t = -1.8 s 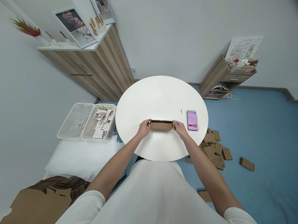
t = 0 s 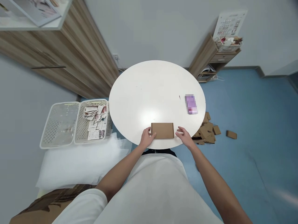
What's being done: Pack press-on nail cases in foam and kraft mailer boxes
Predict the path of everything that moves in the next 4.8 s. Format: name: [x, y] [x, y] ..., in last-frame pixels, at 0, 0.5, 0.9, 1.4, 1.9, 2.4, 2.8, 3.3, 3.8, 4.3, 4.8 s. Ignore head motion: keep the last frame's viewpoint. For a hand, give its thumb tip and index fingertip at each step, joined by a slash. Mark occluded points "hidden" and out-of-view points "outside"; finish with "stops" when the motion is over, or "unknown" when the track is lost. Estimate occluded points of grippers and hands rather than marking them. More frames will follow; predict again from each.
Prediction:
kraft mailer box: [162, 131] [161, 132] [175, 130] [206, 136] [204, 130] [204, 130] hidden hidden hidden hidden hidden
left hand: [155, 134]/[150, 129] [157, 136]/[153, 128] [185, 132]/[179, 122] [226, 132]/[219, 122] [211, 132]/[209, 126] [171, 135]/[170, 131] [163, 135]/[162, 132] [161, 134]/[160, 131] [140, 147]/[138, 143] [96, 146]/[93, 141] [96, 138]/[96, 131]
right hand: [176, 134]/[178, 128] [175, 133]/[174, 129] [199, 134]/[200, 128] [234, 138]/[236, 138] [223, 135]/[224, 133] [193, 118]/[195, 113] [186, 113]/[189, 108] unknown

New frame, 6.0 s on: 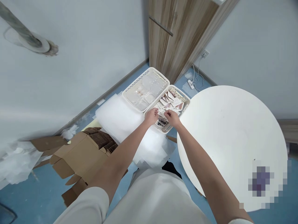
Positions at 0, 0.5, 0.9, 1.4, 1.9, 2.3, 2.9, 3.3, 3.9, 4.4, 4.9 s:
card of purple press-on nails: [162, 113] [160, 119] [164, 115] [211, 154] [238, 190] [252, 200] [234, 179] [216, 163] [188, 147] [190, 146] [189, 135]
left hand: [156, 115]/[158, 110] [158, 121]/[158, 117] [163, 119]/[162, 113] [208, 159]/[203, 156] [238, 186]/[235, 183] [249, 208]/[245, 183] [232, 187]/[230, 172] [214, 170]/[215, 159] [186, 153]/[187, 146] [185, 152]/[185, 142] [183, 141]/[185, 132]
right hand: [166, 115]/[164, 115] [163, 122]/[163, 118] [166, 119]/[166, 115] [217, 158]/[214, 153] [253, 202]/[245, 192] [268, 220]/[260, 199] [237, 193]/[242, 177] [216, 172]/[221, 159] [189, 155]/[192, 144] [192, 159]/[194, 150] [188, 148]/[192, 139]

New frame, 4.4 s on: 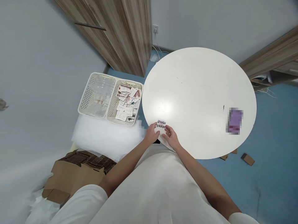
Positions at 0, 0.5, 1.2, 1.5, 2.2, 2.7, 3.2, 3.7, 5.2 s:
card of purple press-on nails: [161, 124] [157, 115] stops
left hand: [159, 131]/[157, 123] [154, 123]/[153, 114] [155, 128]/[151, 115] [157, 136]/[150, 125] [144, 162]/[139, 152] [124, 164]/[123, 153] [102, 131]/[101, 125] [100, 122]/[96, 111] [152, 154]/[150, 145]
right hand: [163, 135]/[166, 126] [158, 127]/[161, 117] [159, 137]/[162, 122] [165, 148]/[165, 135] [153, 158]/[151, 146] [138, 155]/[137, 145] [109, 127]/[105, 121] [99, 121]/[104, 112] [166, 157]/[164, 145]

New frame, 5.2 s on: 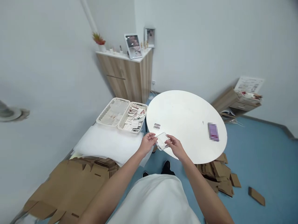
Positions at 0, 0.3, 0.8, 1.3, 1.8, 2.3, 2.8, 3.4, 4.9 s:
clear plastic nail case: [162, 141] [183, 144] [202, 133] [200, 136] [197, 136] [197, 136] [198, 138] [199, 136] [185, 138]
left hand: [158, 138]/[156, 136] [183, 139]/[180, 135] [194, 135]/[188, 134] [199, 131]/[195, 131] [197, 133]/[195, 130] [197, 141]/[195, 129] [198, 143]/[196, 131] [198, 141]/[194, 129] [183, 144]/[182, 138]
right hand: [168, 140]/[165, 136] [191, 140]/[188, 137] [212, 137]/[211, 138] [209, 138]/[207, 139] [204, 144]/[202, 135] [202, 143]/[201, 135] [203, 145]/[202, 137] [206, 143]/[205, 136] [189, 143]/[189, 141]

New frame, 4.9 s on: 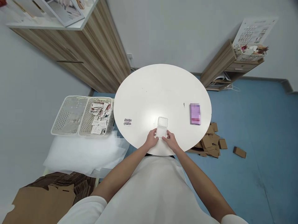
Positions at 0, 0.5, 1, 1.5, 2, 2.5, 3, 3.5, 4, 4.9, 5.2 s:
card of purple press-on nails: [128, 122] [128, 122] [128, 122] [128, 122] [128, 122] [128, 123] [129, 122] [149, 126] [161, 124] [163, 123] [162, 126]
clear plastic nail case: [162, 129] [162, 127] [163, 122] [162, 121] [162, 121] [162, 121] [162, 121] [162, 121] [162, 121] [164, 120] [162, 122]
left hand: [158, 138]/[157, 129] [158, 137]/[158, 128] [159, 132]/[158, 125] [153, 132]/[153, 126] [127, 127]/[125, 117] [127, 127]/[127, 119] [127, 127]/[127, 117] [146, 131]/[147, 120] [158, 130]/[159, 120] [160, 128]/[157, 120] [159, 127]/[159, 124]
right hand: [163, 137]/[166, 131] [165, 136]/[166, 130] [167, 132]/[167, 125] [167, 129]/[170, 123] [133, 131]/[135, 122] [132, 127]/[133, 119] [132, 125]/[133, 117] [151, 131]/[153, 120] [165, 130]/[164, 121] [167, 128]/[168, 119] [166, 127]/[169, 120]

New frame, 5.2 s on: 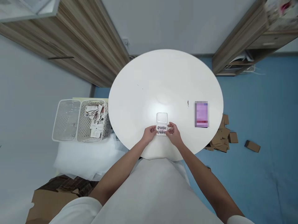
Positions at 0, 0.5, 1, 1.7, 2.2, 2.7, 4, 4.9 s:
card of purple press-on nails: [162, 129] [153, 142] [145, 151] [143, 156] [147, 155] [162, 152] [132, 129] [124, 117]
clear plastic nail case: [162, 126] [154, 138] [146, 147] [142, 155] [147, 156] [162, 152] [131, 128] [123, 117]
left hand: [158, 131]/[158, 127] [149, 142]/[152, 137] [139, 148]/[144, 143] [138, 149]/[140, 144] [138, 152]/[143, 145] [157, 155]/[159, 151] [128, 134]/[128, 128] [119, 122]/[120, 117]
right hand: [166, 132]/[169, 123] [164, 138]/[165, 133] [154, 147]/[158, 138] [157, 161]/[157, 153] [154, 163]/[158, 154] [167, 160]/[172, 153] [135, 136]/[139, 126] [125, 126]/[130, 116]

